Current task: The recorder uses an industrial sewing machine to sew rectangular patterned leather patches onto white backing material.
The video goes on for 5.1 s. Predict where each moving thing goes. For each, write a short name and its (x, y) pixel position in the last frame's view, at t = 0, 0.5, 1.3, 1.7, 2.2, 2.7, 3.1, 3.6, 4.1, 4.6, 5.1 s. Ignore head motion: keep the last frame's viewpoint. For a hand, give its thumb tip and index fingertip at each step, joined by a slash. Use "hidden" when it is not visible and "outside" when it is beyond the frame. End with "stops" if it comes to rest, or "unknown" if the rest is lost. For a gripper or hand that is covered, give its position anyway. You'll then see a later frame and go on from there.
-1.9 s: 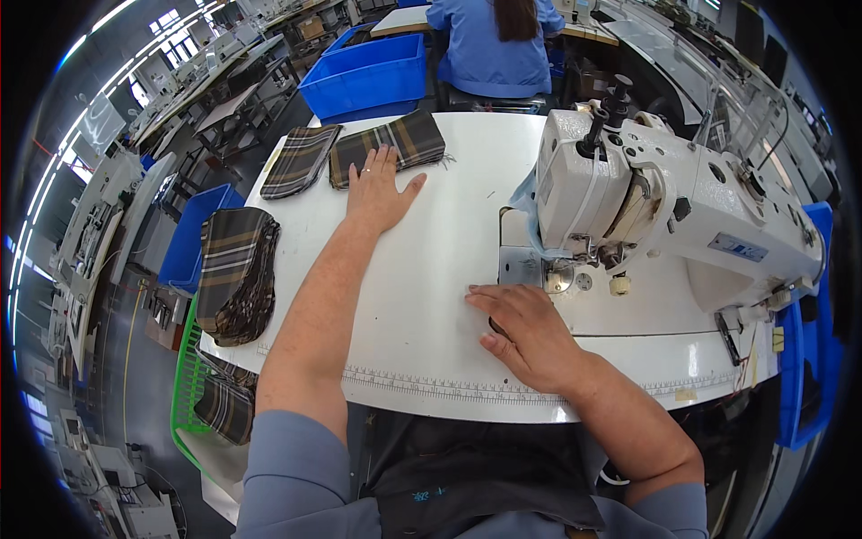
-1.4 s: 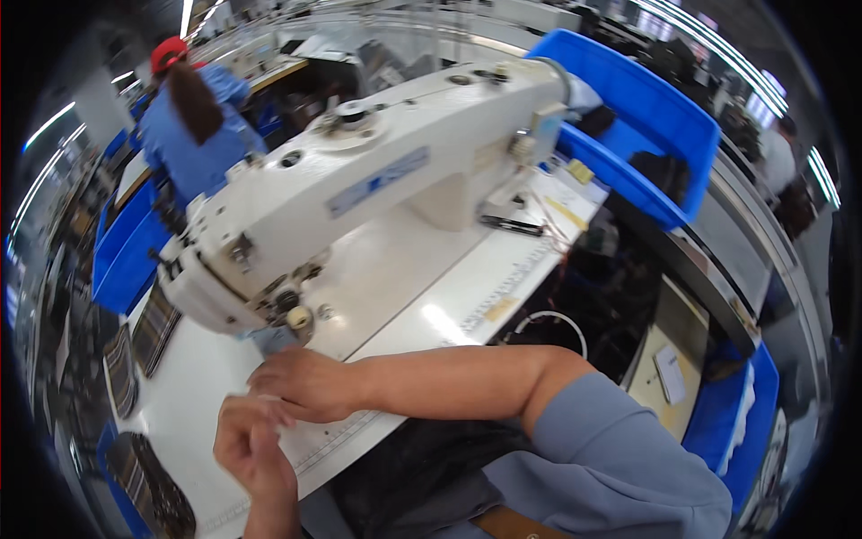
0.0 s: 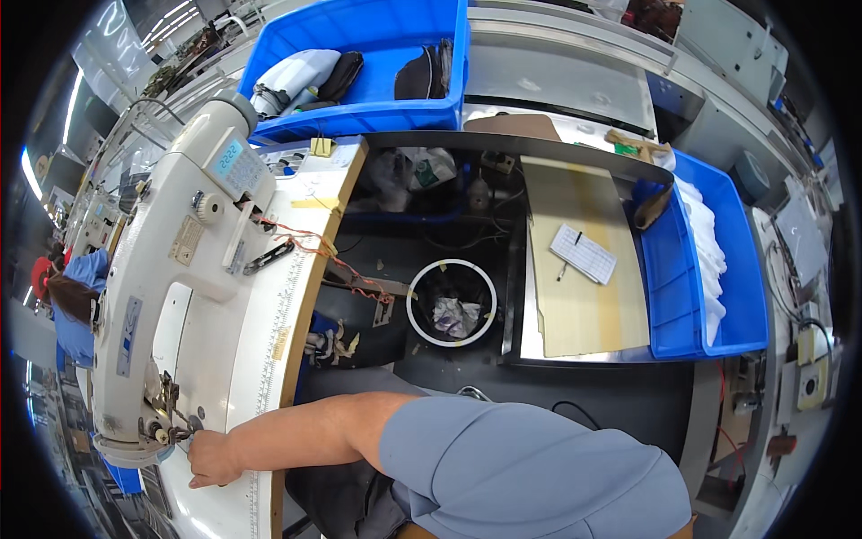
left hand: outside (410, 538)/(470, 512) outside outside (356, 477)/(356, 458) (369, 413)/(370, 405) (372, 412)/(370, 407) (369, 416)/(369, 416) (377, 413)/(375, 411) (384, 412)/(383, 410) (387, 415)/(384, 412)
right hand: (196, 484)/(217, 472) (205, 483)/(224, 472) (210, 479)/(231, 466) (225, 473)/(238, 457) (649, 278)/(658, 264) (736, 271)/(733, 273) (713, 260)/(709, 279) (698, 240)/(704, 258) (704, 233)/(698, 239) (706, 236)/(706, 249) (703, 238)/(710, 237)

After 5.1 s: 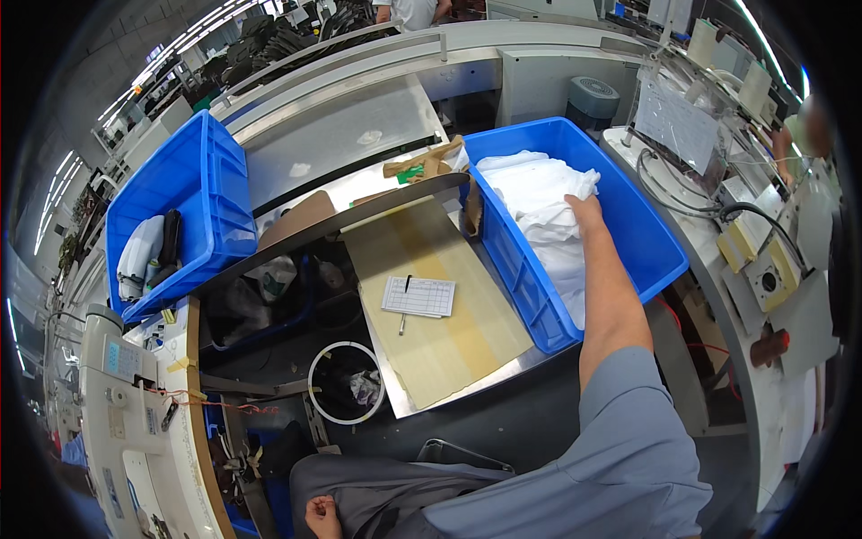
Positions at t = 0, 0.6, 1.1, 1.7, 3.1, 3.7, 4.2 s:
stack of white backing sheets: (541, 189) (604, 166) (198, 527) outside outside outside (219, 516)
left hand: (330, 498)/(328, 495) (330, 492)/(329, 492) (263, 486)/(319, 441) unknown
right hand: (562, 195)/(574, 188) (636, 110)/(642, 96) (319, 319)/(305, 268) outside outside outside unknown

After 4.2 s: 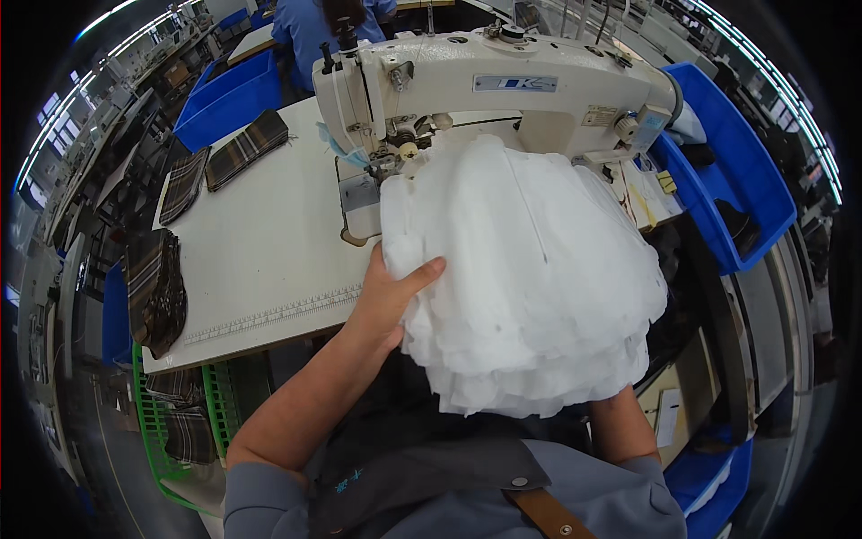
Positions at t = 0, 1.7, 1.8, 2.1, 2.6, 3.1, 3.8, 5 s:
stack of white backing sheets: (523, 276) (531, 187) (526, 188) (533, 178) stops
single white backing sheet: hidden hidden hidden hidden (492, 175) (445, 267) (332, 263) (385, 266)
left hand: (441, 262)/(412, 232) (523, 183)/(460, 135) (518, 184)/(451, 136) (478, 201)/(467, 157) (462, 190)/(473, 182) (394, 323)/(403, 315) (308, 324)/(296, 310) (214, 269)/(195, 252)

